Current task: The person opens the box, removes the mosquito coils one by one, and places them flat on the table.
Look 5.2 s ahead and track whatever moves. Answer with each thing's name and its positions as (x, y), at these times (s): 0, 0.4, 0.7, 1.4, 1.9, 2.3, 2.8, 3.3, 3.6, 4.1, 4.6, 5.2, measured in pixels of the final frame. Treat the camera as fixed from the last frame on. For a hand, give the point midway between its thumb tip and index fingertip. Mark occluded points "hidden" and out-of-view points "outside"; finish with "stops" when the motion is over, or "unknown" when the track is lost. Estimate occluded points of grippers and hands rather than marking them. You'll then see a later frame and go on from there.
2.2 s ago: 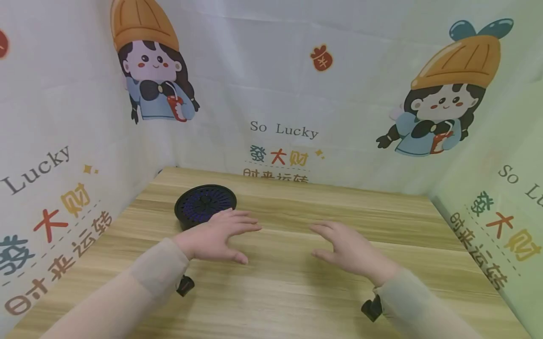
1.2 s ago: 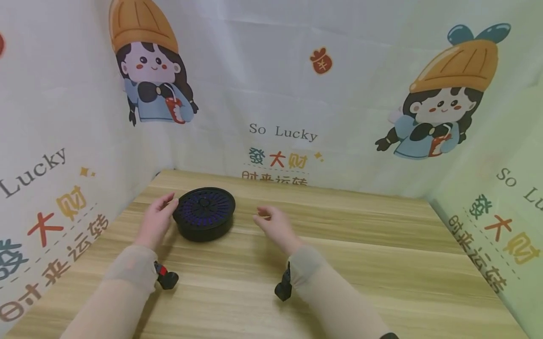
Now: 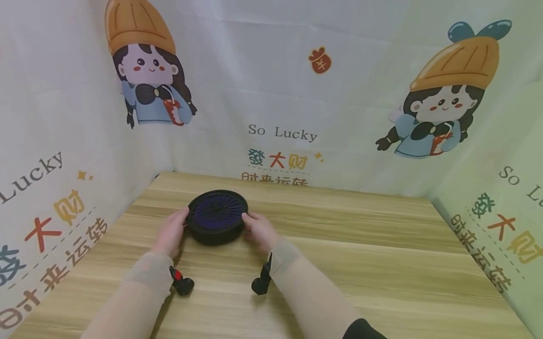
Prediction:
round black mosquito coil box: (216, 221) (244, 224) (261, 226) (284, 235) (289, 238) stops
black slotted round lid: (217, 210) (244, 212) (261, 215) (285, 224) (290, 228) (290, 229) (290, 229) (290, 229) (290, 229) (290, 229) (281, 217) (228, 209)
left hand: (190, 205) (215, 209) (232, 213) (252, 222) (256, 225) (253, 216) (280, 216) (285, 219) (285, 220) (285, 219) (274, 208) (225, 201)
right hand: (240, 211) (265, 213) (282, 216) (303, 224) (308, 229) (308, 228) (306, 231) (306, 231) (306, 231) (306, 231) (303, 233) (302, 234)

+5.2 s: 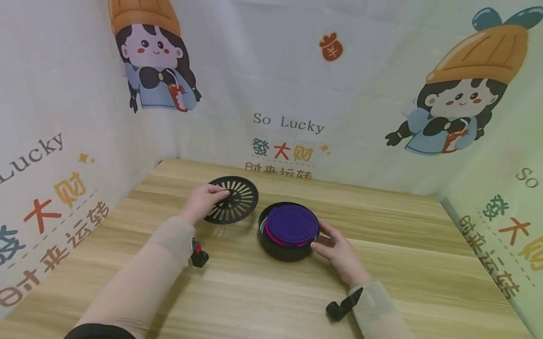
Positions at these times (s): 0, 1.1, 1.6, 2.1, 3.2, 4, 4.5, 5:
black slotted round lid: (230, 200) (215, 212) stops
left hand: (227, 191) (215, 204) (214, 204) (215, 191) (262, 219) (261, 223) stops
right hand: (304, 228) (304, 228) (305, 228) (305, 228) (305, 228) (303, 230) (304, 231) (308, 216)

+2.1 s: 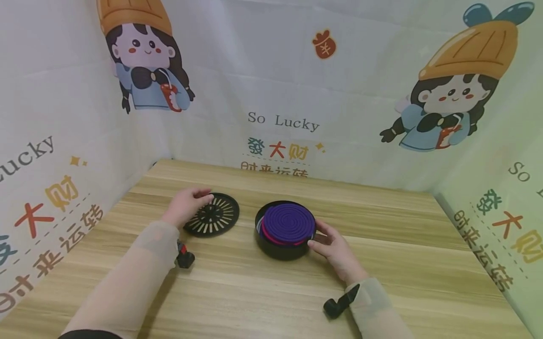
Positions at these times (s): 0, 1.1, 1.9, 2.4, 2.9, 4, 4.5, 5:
left hand: (211, 191) (258, 218) (258, 222) stops
right hand: (301, 227) (301, 226) (300, 228) (300, 229) (304, 215) (285, 207) stops

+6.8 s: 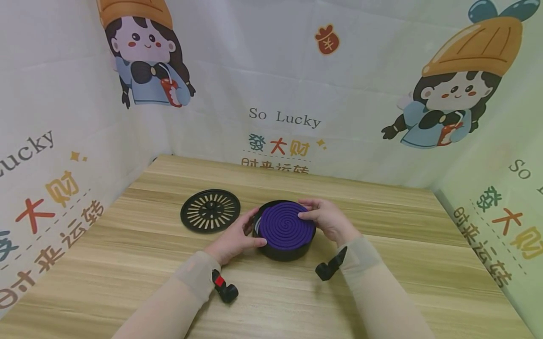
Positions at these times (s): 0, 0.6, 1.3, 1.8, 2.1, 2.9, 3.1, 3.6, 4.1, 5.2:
purple mosquito coil: (286, 225) (286, 226) (287, 227) (291, 223) (302, 209) (326, 198) (327, 199) (326, 201) (324, 205) (322, 205)
right hand: (290, 206) (290, 208) (292, 210) (296, 208) (307, 199) (328, 194) (329, 195) (329, 198) (327, 202) (324, 200)

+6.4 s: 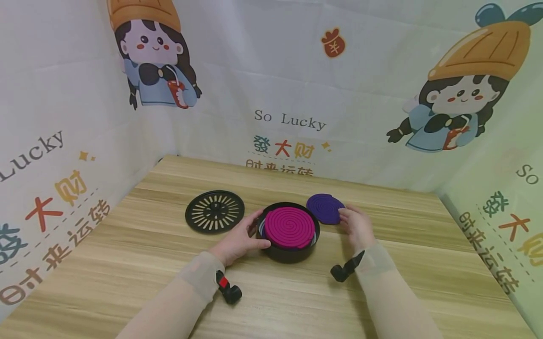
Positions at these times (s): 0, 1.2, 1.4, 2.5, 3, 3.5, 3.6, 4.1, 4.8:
right hand: (332, 205) (298, 199) (295, 200) (293, 203) (294, 199) (294, 203) (292, 204) (289, 207) (289, 208)

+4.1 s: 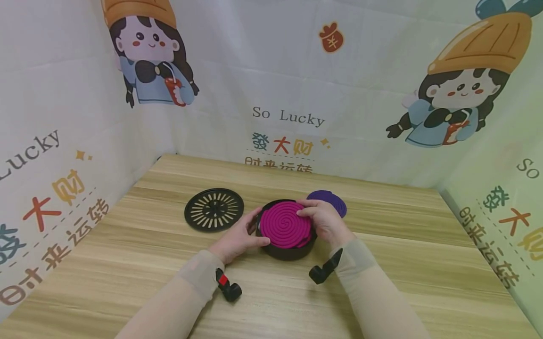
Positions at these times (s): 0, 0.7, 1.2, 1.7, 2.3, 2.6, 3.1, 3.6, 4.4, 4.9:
pink mosquito coil: (285, 224) (285, 223) (285, 223) (285, 223) (285, 222) (287, 220) (301, 210) (328, 204) (359, 204) (369, 208)
right hand: (288, 205) (288, 205) (288, 205) (287, 205) (288, 206) (291, 204) (304, 198) (330, 195) (361, 202) (368, 208)

